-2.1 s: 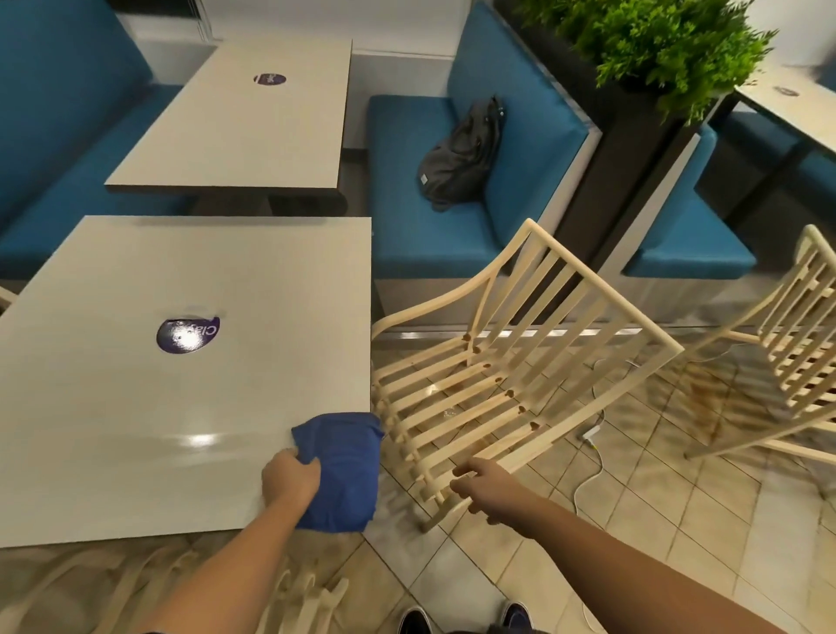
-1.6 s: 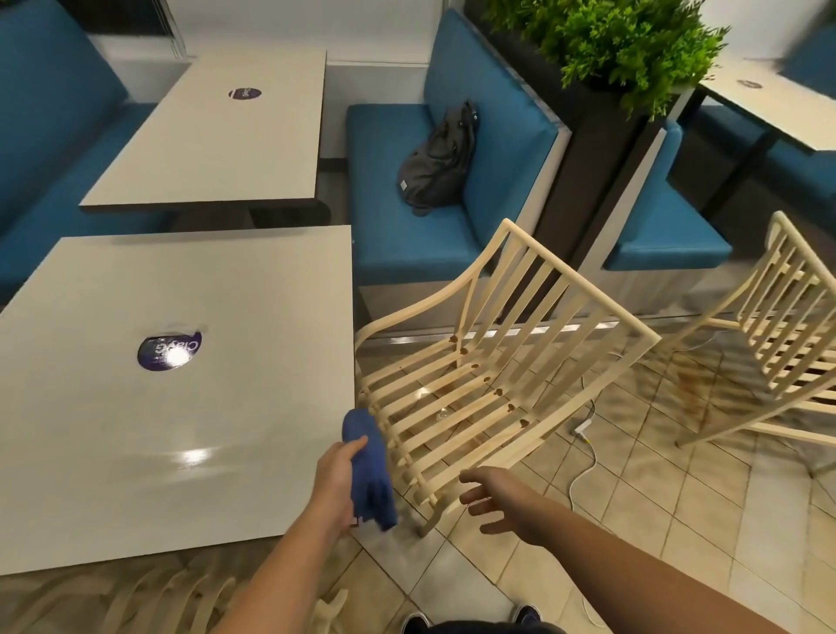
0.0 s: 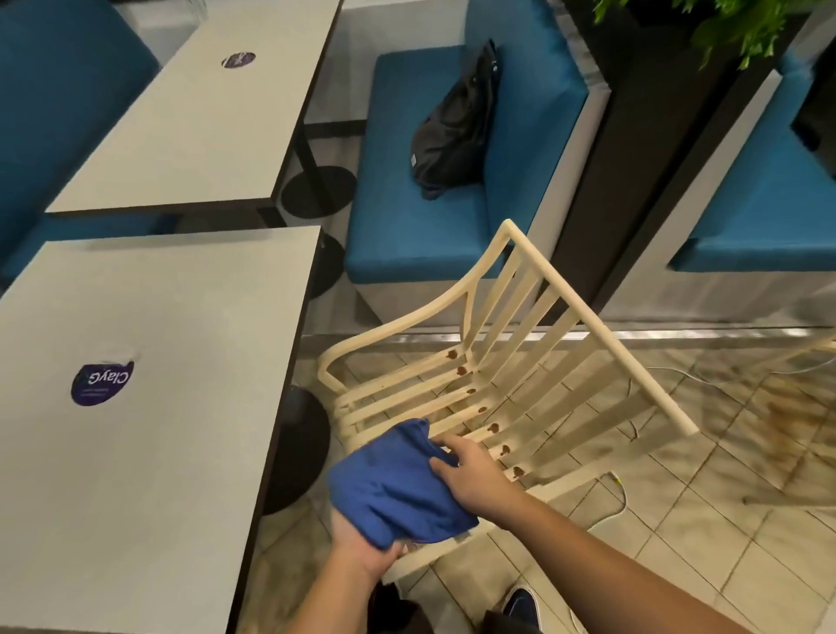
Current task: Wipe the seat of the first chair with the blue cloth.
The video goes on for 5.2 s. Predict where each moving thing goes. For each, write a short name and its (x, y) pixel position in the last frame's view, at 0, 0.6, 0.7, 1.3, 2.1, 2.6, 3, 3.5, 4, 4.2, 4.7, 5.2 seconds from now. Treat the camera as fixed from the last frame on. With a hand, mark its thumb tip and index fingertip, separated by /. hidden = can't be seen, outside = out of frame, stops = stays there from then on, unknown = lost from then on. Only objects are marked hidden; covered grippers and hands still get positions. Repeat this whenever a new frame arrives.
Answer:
blue cloth: (396, 486) (369, 438) (365, 435) (360, 371) (374, 395) (406, 382) (402, 384) (366, 394) (382, 388) (415, 373) (398, 383) (392, 387)
left hand: (361, 483)/(386, 473) (365, 422)/(377, 440) (366, 418)/(374, 438) (367, 386)/(359, 389) (370, 385)/(357, 387) (406, 371)/(392, 377) (396, 380)/(386, 376) (360, 396)/(349, 396) (383, 381)/(372, 382) (413, 371)/(403, 370) (392, 373)/(387, 384) (397, 375)/(390, 385)
right hand: (434, 461)/(426, 446) (501, 474)/(516, 482) (490, 475)/(504, 488) (476, 467)/(495, 485) (478, 466)/(493, 484) (479, 463)/(493, 484) (480, 463)/(494, 482) (479, 461)/(492, 481) (480, 463)/(492, 481) (482, 462)/(493, 481) (484, 467)/(496, 485) (482, 461)/(494, 479)

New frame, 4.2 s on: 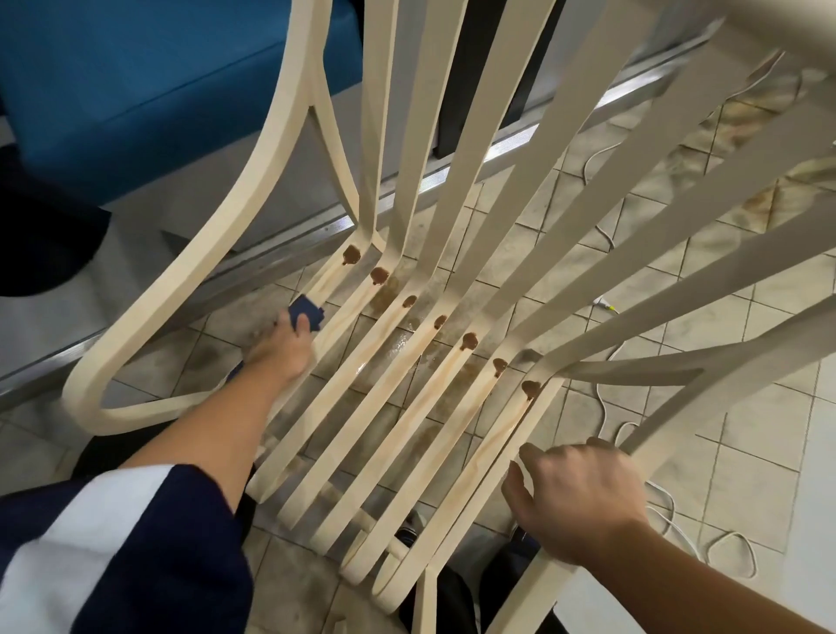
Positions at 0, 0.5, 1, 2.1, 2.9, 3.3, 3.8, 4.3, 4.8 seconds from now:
blue cloth: (304, 315) (285, 345) (279, 355) (310, 312) (315, 306) (335, 280) (279, 344) (313, 307) (296, 325)
left hand: (299, 315)/(284, 319) (263, 337)/(268, 356) (275, 335)/(275, 352) (302, 300)/(295, 328) (304, 298)/(294, 324) (319, 286)/(306, 304) (263, 346)/(255, 364) (300, 310)/(291, 330) (282, 328)/(271, 336)
right hand: (506, 452)/(537, 470) (513, 458)/(543, 470) (506, 452)/(536, 465) (517, 473)/(552, 496) (517, 474)/(553, 496) (520, 473)/(554, 497) (520, 484)/(555, 509) (497, 465)/(535, 471) (530, 425)/(582, 433)

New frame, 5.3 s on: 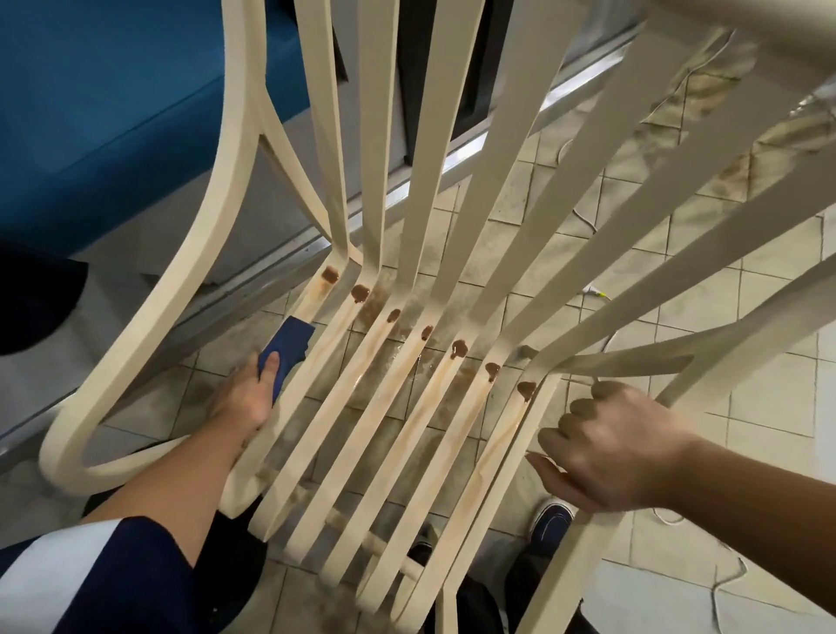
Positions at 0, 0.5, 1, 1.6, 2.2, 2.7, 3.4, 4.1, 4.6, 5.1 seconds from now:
blue cloth: (286, 349) (305, 317) (278, 358) (272, 369) (320, 301) (263, 377) (264, 377) (337, 273) (251, 394) (334, 275)
left hand: (274, 345)/(267, 367) (295, 325)/(287, 345) (267, 348)/(264, 375) (256, 370)/(252, 388) (297, 313)/(294, 333) (245, 389)/(241, 399) (239, 403)/(234, 414) (318, 271)/(320, 289) (227, 407)/(226, 427) (316, 277)/(317, 294)

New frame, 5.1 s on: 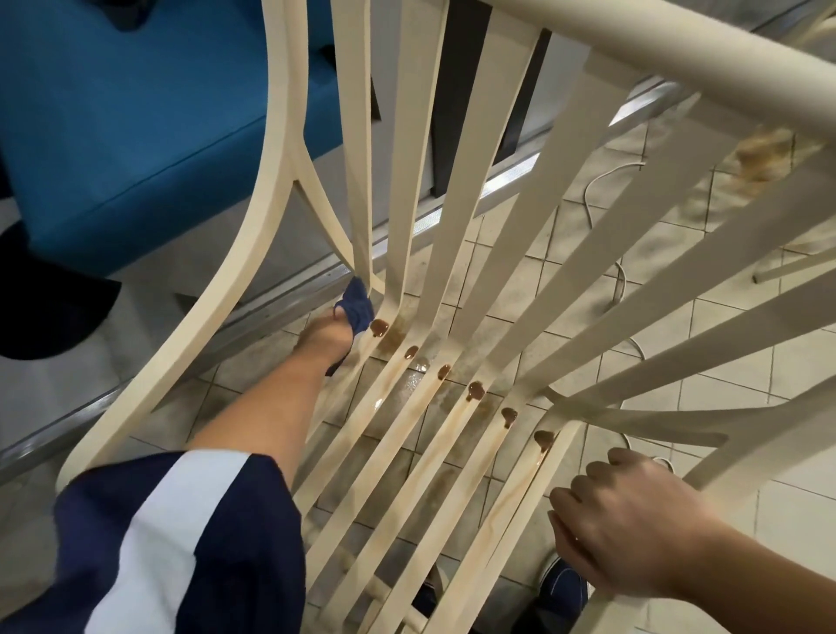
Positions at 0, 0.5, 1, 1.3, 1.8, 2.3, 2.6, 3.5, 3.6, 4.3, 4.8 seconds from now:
blue cloth: (355, 307) (351, 308) (302, 378) (269, 417) (254, 436) (306, 367) (355, 309) (323, 346) (314, 361) (294, 385) (268, 410)
left hand: (338, 309)/(337, 324) (336, 313)/(336, 328) (283, 377)/(285, 399) (245, 433)/(241, 448) (230, 452)/(222, 453) (285, 370)/(280, 379) (344, 314)/(348, 318) (322, 361)/(299, 346) (317, 377)/(292, 359) (271, 408)/(269, 391) (251, 430)/(268, 425)

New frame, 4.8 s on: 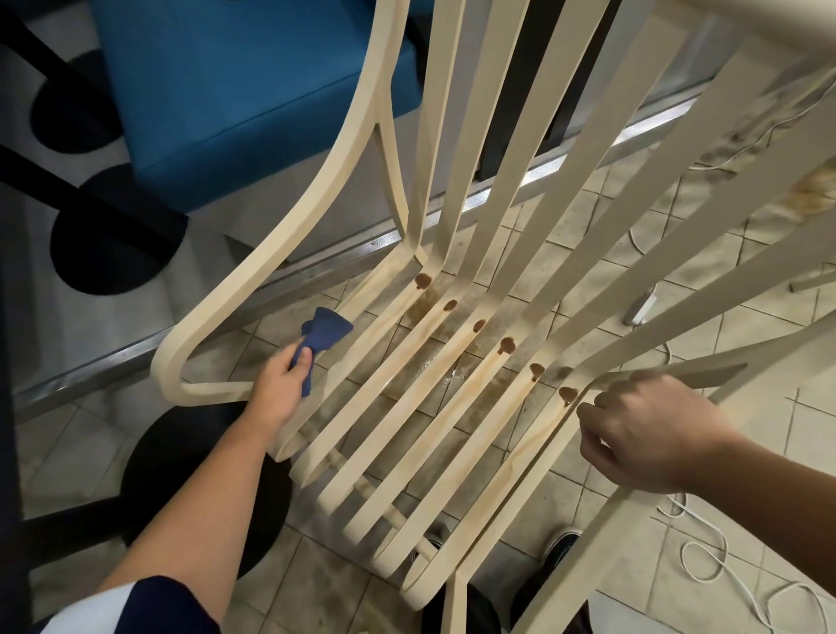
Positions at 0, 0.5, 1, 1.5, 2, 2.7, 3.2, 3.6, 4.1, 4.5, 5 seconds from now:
blue cloth: (321, 336) (320, 367) (319, 393) (342, 380) (391, 321) (346, 368) (384, 326) (404, 302) (333, 382) (333, 381) (389, 320)
left hand: (305, 350)/(320, 349) (340, 396)/(317, 379) (320, 382)/(310, 400) (331, 370)/(318, 382) (388, 317)/(372, 332) (337, 372)/(323, 388) (374, 327)/(358, 348) (395, 307)/(376, 322) (327, 403)/(305, 406) (324, 405)/(304, 402) (381, 340)/(364, 341)

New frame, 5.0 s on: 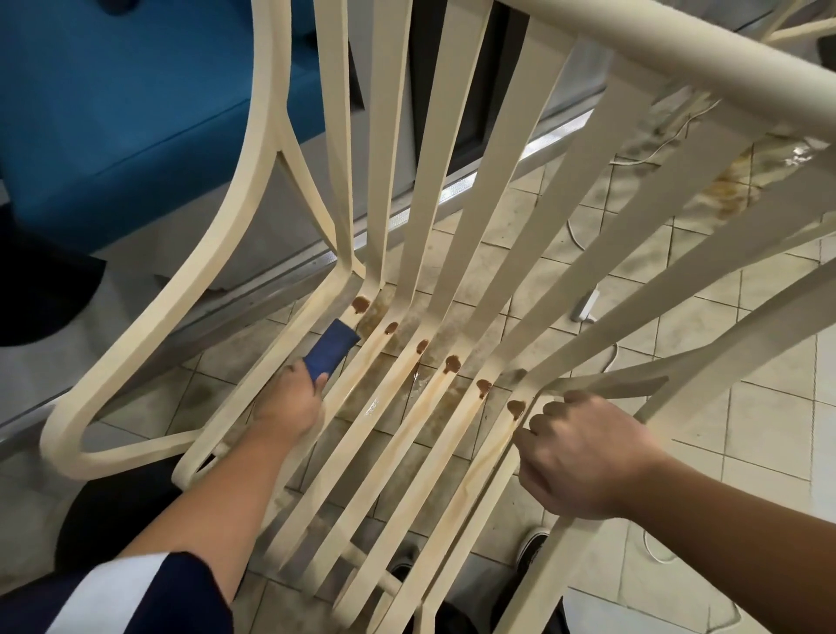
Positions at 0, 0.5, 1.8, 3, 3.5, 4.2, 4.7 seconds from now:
blue cloth: (329, 350) (344, 332) (322, 360) (262, 439) (322, 362) (276, 421) (283, 411)
left hand: (322, 372)/(304, 376) (329, 362)/(313, 359) (312, 388)/(295, 379) (250, 466)/(238, 469) (313, 383)/(299, 385) (265, 451)/(254, 449) (278, 430)/(264, 433)

